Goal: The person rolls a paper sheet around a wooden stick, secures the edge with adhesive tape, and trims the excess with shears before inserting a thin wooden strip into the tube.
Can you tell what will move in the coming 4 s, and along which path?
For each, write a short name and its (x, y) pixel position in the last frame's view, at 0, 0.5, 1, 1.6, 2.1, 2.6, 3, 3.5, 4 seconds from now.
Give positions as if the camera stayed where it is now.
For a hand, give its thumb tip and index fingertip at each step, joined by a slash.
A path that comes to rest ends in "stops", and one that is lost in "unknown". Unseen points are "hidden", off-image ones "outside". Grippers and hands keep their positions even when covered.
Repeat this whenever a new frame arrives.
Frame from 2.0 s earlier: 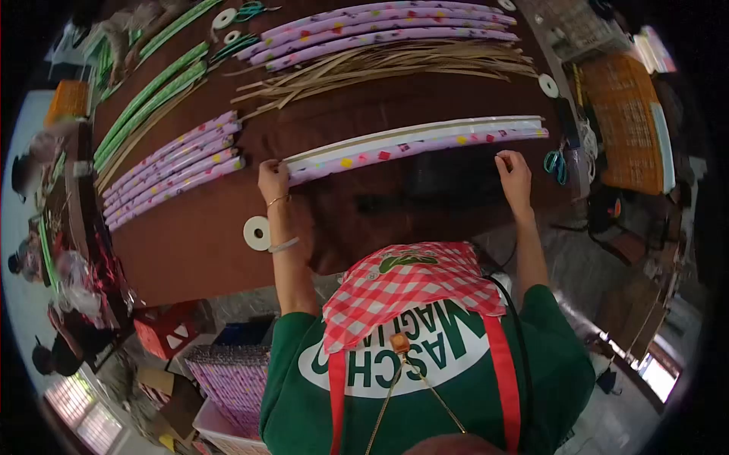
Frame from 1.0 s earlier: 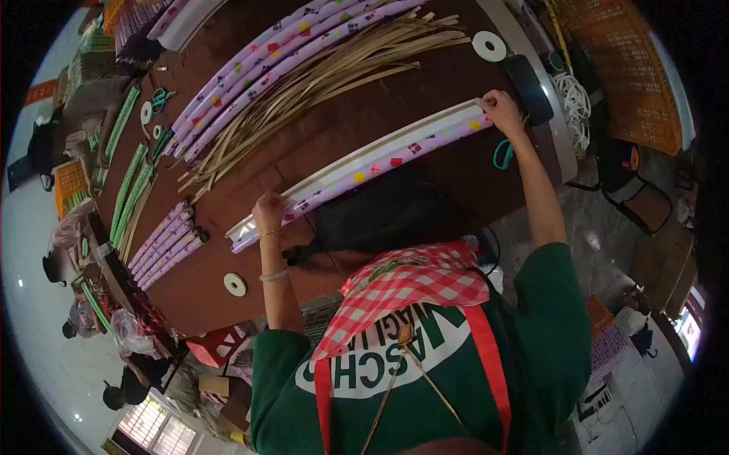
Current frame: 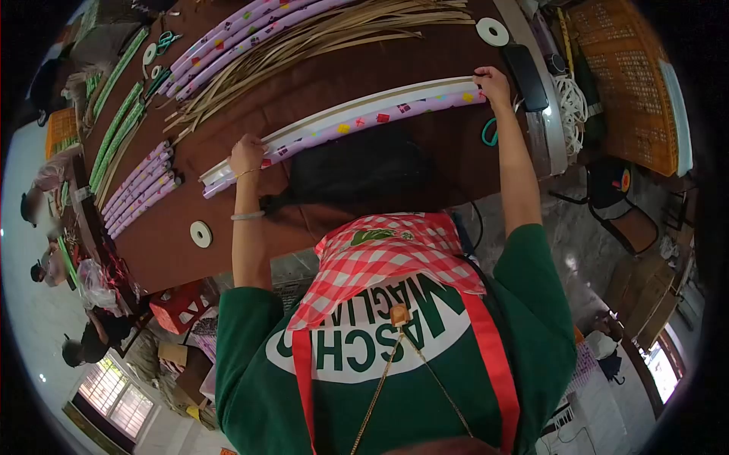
left hand: (262, 147)/(256, 144) (265, 143)/(257, 138) (283, 157)/(277, 146) (282, 159)/(276, 147) (285, 162)/(277, 145) (284, 158)/(278, 145) stops
right hand: (474, 78)/(475, 73) (425, 108)/(422, 89) (423, 110)/(420, 94) (425, 112)/(424, 93) (427, 111)/(426, 95) (465, 86)/(474, 76) (475, 78)/(482, 83) stops

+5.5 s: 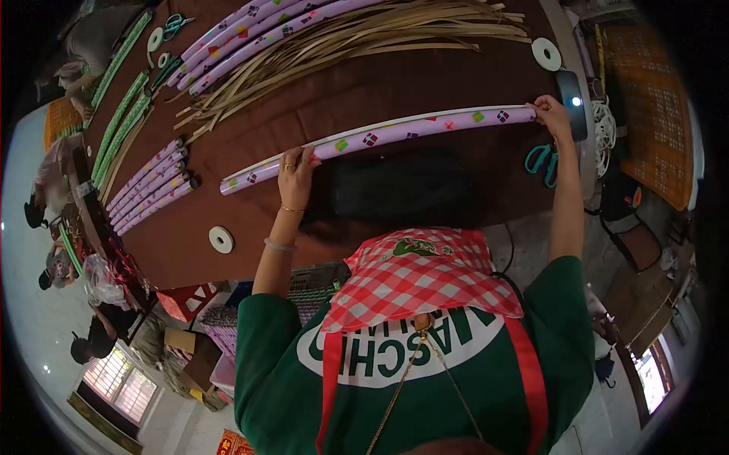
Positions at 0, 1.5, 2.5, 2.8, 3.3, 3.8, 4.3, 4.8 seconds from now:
purple patterned paper roll: (382, 135) (349, 139) (361, 139) (374, 137) (383, 135) stops
right hand: (526, 102)/(534, 104) (342, 146)/(330, 130) (449, 136)/(443, 112) (468, 128)/(469, 114) (536, 108)/(533, 103) stops

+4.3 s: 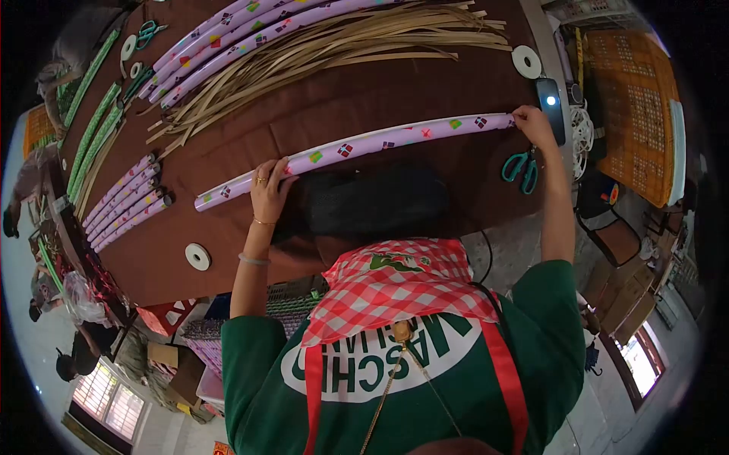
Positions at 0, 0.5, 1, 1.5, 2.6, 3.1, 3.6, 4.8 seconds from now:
purple patterned paper roll: (359, 146) (360, 144) (366, 138) (358, 137) (377, 238) (393, 234) (393, 231) (388, 234)
left hand: (293, 177)/(285, 158) (292, 176)/(283, 161) (291, 172)/(284, 151) (275, 175)/(270, 158) (347, 279)/(345, 289) (346, 281)/(345, 285) stops
right hand: (514, 118)/(514, 115) (515, 118)/(515, 114) (513, 118)/(514, 115) (517, 105)/(519, 108) (429, 184)/(418, 169) (431, 180)/(454, 150) (461, 138)/(482, 119) (440, 206)/(440, 176)

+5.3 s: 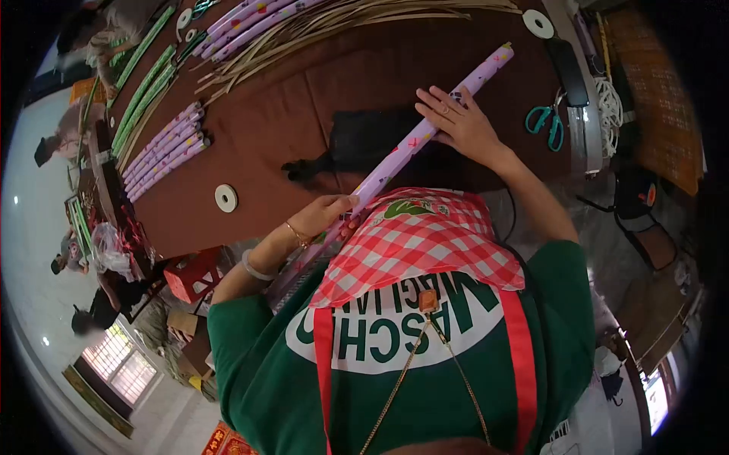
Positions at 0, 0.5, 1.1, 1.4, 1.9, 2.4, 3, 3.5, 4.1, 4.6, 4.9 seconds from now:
purple patterned paper roll: (382, 176) (375, 185) (374, 182) (382, 181) (388, 169) (380, 163) (345, 164) (325, 167) (332, 170) (307, 190) (310, 200)
left hand: (357, 195)/(358, 217) (355, 198)/(358, 220) (351, 195)/(360, 220) (354, 201)/(359, 230) (350, 200)/(354, 221) (343, 197)/(352, 220) (288, 174)/(278, 168) (312, 188)/(290, 170) (315, 201)/(292, 178) (328, 204)/(304, 185) (334, 204)/(320, 181)
right hand: (436, 136)/(418, 105) (402, 200)/(375, 200) (410, 159)/(393, 149) (422, 164)/(416, 163) (420, 167)/(404, 166) (470, 99)/(471, 65) (378, 155)/(343, 143) (361, 164)/(328, 141) (349, 188)/(299, 155) (328, 196)/(285, 203) (291, 222)/(229, 213)

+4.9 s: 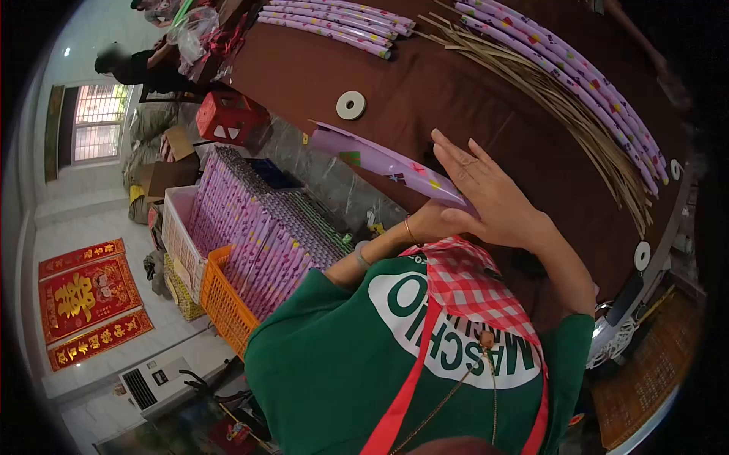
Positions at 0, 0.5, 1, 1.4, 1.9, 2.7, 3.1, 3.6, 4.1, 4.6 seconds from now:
purple patterned paper roll: (478, 213) (482, 202) (479, 209) (474, 203) (474, 210) (474, 215) (476, 215) (476, 212) (549, 249) (552, 254)
left hand: (473, 227)/(483, 204) (421, 200)/(414, 146) (400, 166)/(383, 141) (397, 163)/(375, 144) (369, 158)/(370, 140) (368, 162)/(356, 141) (365, 169)/(359, 144) (362, 172)/(359, 146) (362, 156)/(377, 125) (394, 83)/(411, 53)
right hand: (456, 212)/(436, 153) (441, 198)/(427, 146) (437, 199)/(423, 153) (440, 201)/(419, 156) (432, 204)/(415, 154) (440, 213)/(423, 162) (441, 210)/(428, 158) (441, 205)/(418, 179) (434, 188)/(420, 147) (430, 185)/(412, 172)

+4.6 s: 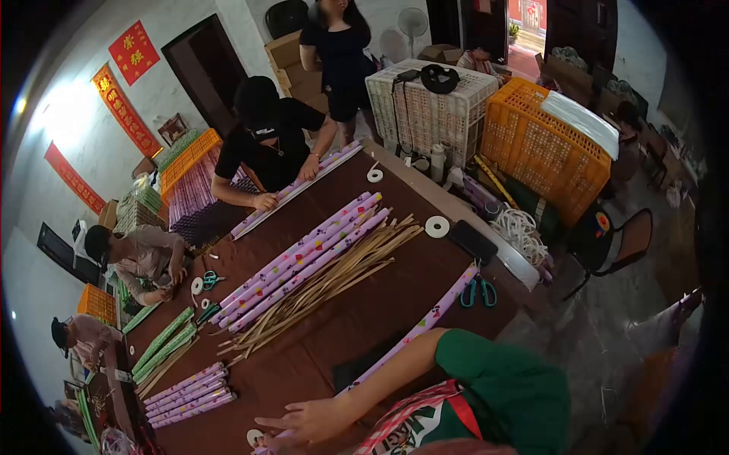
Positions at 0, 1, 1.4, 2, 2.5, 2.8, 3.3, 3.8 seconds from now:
purple patterned paper roll: (385, 362) (382, 362) (369, 365) (326, 380) (331, 395) (319, 398) (290, 412) (209, 426)
left hand: (234, 421)/(222, 402) (224, 401)/(211, 384) (244, 452)/(227, 436) (259, 414)/(237, 398) (252, 428)/(245, 416) outside/(244, 426) (255, 447)/(259, 432) (173, 441)/(184, 442)
right hand: (300, 437)/(274, 446) (341, 412)/(304, 392) (353, 382)/(331, 377) (376, 346)/(347, 346) (372, 348)/(349, 354) (357, 355)/(332, 358) (316, 383)/(281, 392) (264, 399)/(246, 393)

